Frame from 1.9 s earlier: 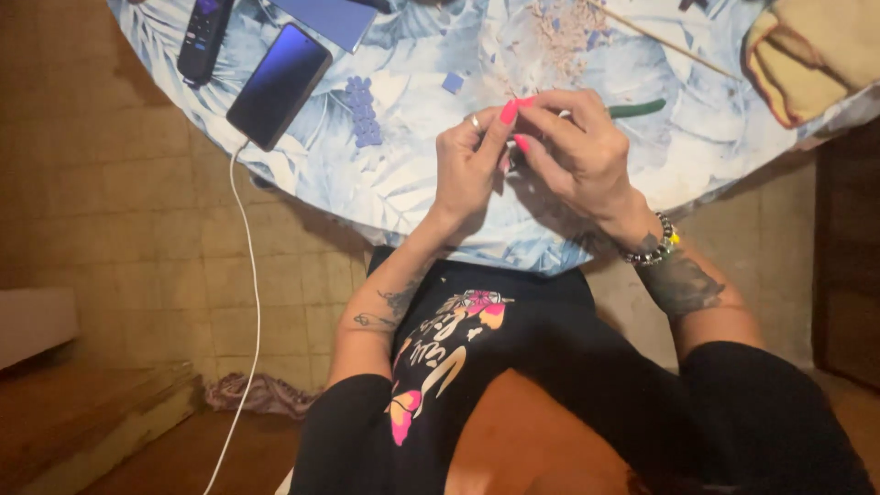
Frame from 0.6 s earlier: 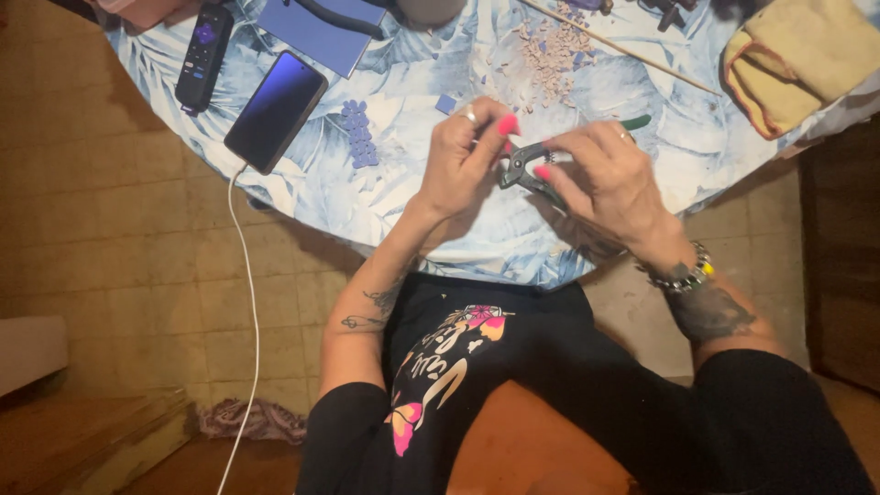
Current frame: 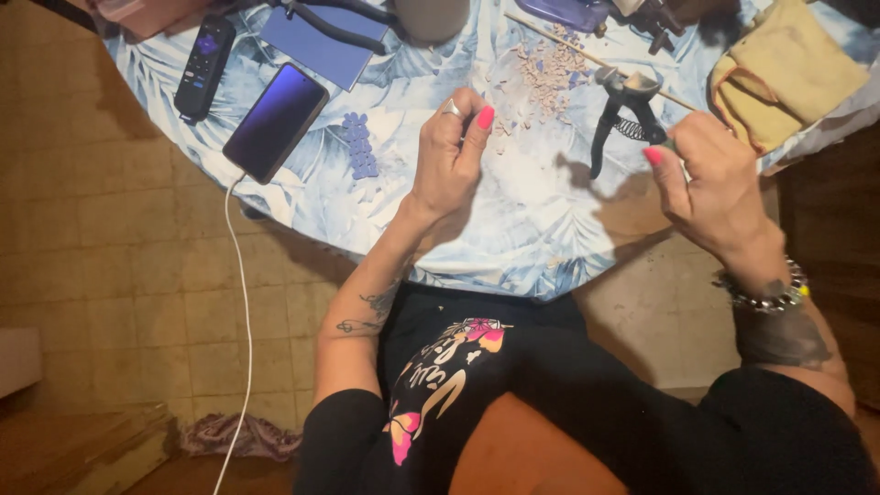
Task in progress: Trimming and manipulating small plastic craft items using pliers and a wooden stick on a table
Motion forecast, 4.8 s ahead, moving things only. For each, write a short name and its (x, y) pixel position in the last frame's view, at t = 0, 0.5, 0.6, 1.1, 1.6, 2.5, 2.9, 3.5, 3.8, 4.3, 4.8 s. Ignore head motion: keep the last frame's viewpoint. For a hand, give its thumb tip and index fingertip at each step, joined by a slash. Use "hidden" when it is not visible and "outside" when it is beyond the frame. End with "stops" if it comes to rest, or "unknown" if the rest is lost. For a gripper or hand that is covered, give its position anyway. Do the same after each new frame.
green-handled cutting pliers: (633, 121) (590, 132) (581, 131) (573, 134) (575, 134) (577, 137) (577, 135) (573, 137) (574, 137) (582, 138) (583, 137)
left hand: (486, 111)/(482, 138) (501, 108)/(497, 131) (506, 111)/(500, 134) (508, 115)/(498, 148) (506, 114)/(500, 143) (510, 116)/(501, 139) (511, 116)/(507, 134) (505, 114)/(508, 136) (508, 116)/(505, 140) (513, 121)/(500, 143) (517, 122)/(503, 146)
right hand: (649, 148)/(684, 170) (598, 155)/(590, 116) (592, 157)/(586, 128) (582, 160)/(581, 126) (598, 159)/(588, 130) (601, 163)/(596, 140) (606, 162)/(587, 123) (587, 162)/(586, 133) (596, 165)/(590, 139) (602, 159)/(592, 126) (619, 153)/(598, 121)

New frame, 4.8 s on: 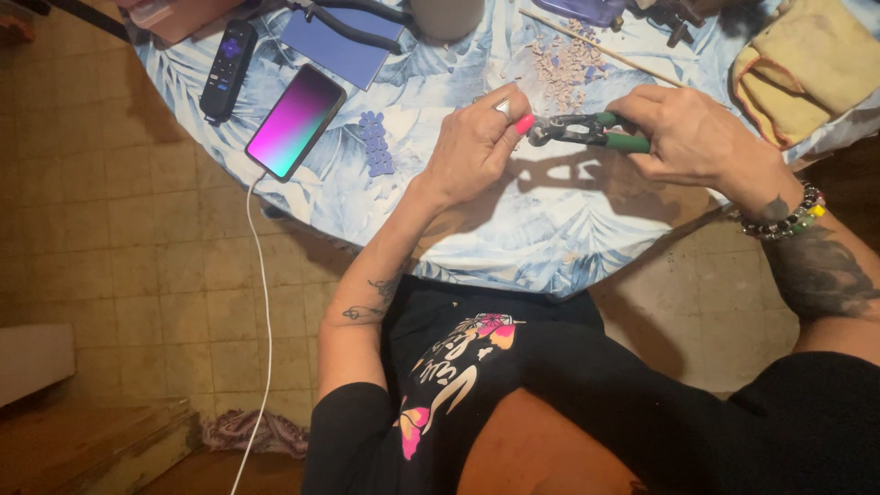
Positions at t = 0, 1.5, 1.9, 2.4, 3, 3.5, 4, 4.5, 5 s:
green-handled cutting pliers: (597, 132) (595, 159) (587, 176) stops
small blue craft piece: (533, 127) hidden (418, 152) (365, 104) (368, 100) (361, 101) (361, 106) stops
left hand: (528, 115)/(515, 140) (489, 140)/(484, 165) (398, 140)/(411, 157) (302, 131)/(310, 125) (292, 128)/(302, 124) (286, 127)/(303, 129) stops
right hand: (633, 147)/(612, 115) (568, 193)/(587, 135) (431, 154)/(424, 148) (370, 98)/(372, 84) (379, 94)/(376, 86) (369, 95)/(362, 89) (370, 94)/(366, 91) stops

